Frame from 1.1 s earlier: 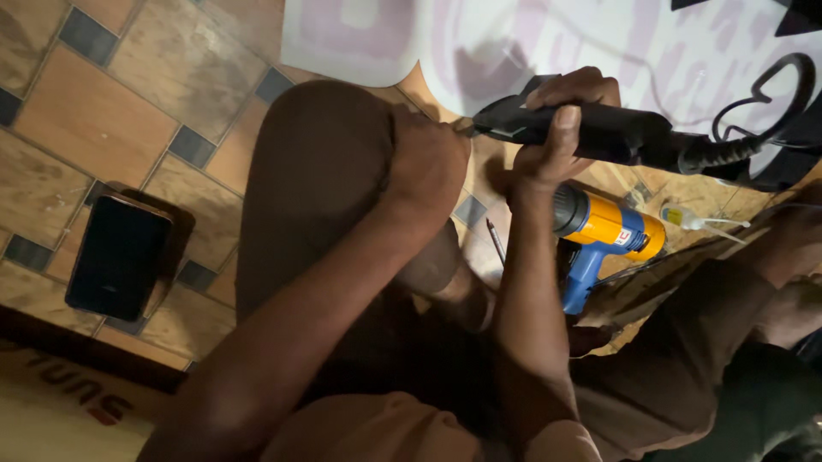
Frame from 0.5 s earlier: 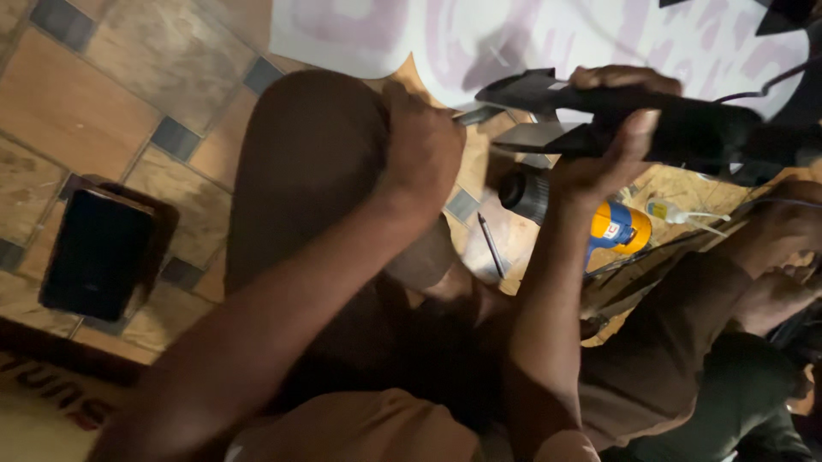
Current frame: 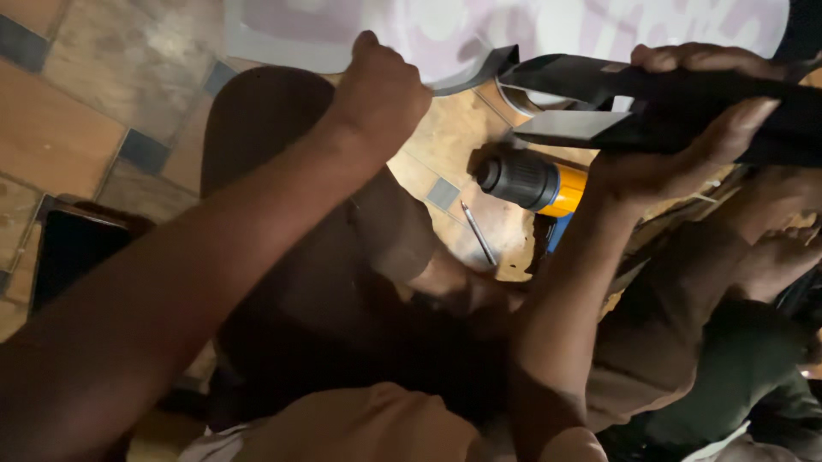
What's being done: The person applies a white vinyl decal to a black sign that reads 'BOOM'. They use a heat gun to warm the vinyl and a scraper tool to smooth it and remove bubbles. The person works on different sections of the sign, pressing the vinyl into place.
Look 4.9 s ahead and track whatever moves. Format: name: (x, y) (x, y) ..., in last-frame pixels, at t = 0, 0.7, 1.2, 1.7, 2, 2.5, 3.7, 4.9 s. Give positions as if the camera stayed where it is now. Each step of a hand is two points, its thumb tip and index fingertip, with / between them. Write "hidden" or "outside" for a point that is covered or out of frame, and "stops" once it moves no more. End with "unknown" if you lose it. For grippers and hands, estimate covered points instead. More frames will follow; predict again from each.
black corded flat iron: (681, 109) (531, 105) (517, 96) (525, 98) (517, 107) (504, 83) (510, 81) (511, 74)
left hand: (401, 105)/(398, 114) (401, 102)/(402, 105) (412, 88)/(411, 91) (410, 94)/(413, 86) (419, 113)/(430, 95) (390, 107)/(399, 73) (386, 71)/(397, 51) (403, 53)/(407, 44)
right hand: (758, 117)/(706, 66) (497, 76)/(500, 64) (472, 82)/(492, 55) (499, 72)/(499, 65) (472, 78)/(484, 64) (448, 117)/(451, 75) (446, 116)/(454, 70) (450, 118)/(449, 57)

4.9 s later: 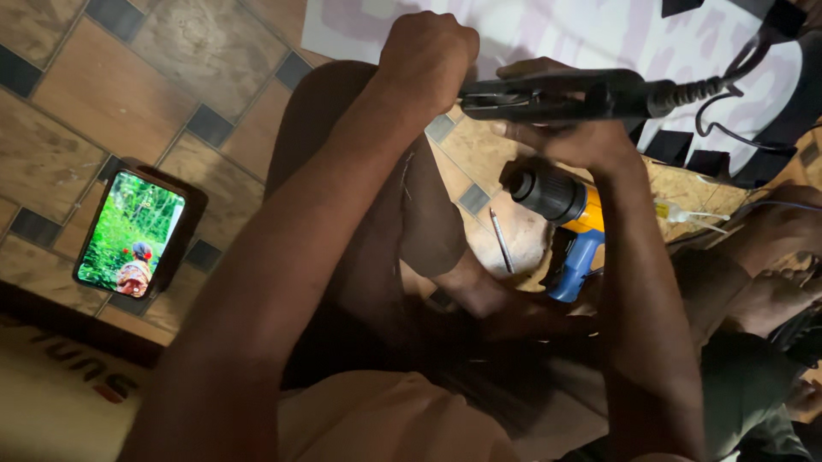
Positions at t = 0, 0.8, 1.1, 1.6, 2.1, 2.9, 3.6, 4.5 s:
black corded flat iron: (559, 98) (561, 50) (569, 120) (544, 115) (543, 93) (535, 90) (531, 88) (527, 89)
left hand: (455, 67)/(460, 60) (456, 52)/(462, 50) (447, 56)/(454, 51) (457, 51)/(463, 49) (449, 59)/(457, 49) (451, 94)/(459, 63) (451, 56)/(448, 47) (443, 37)/(444, 36)
right hand: (497, 131)/(503, 76) (520, 98)/(524, 52) (498, 151)/(519, 80) (487, 140)/(507, 75) (471, 118)/(491, 73) (470, 116)/(490, 79) (480, 115)/(495, 78) (488, 114)/(493, 80)

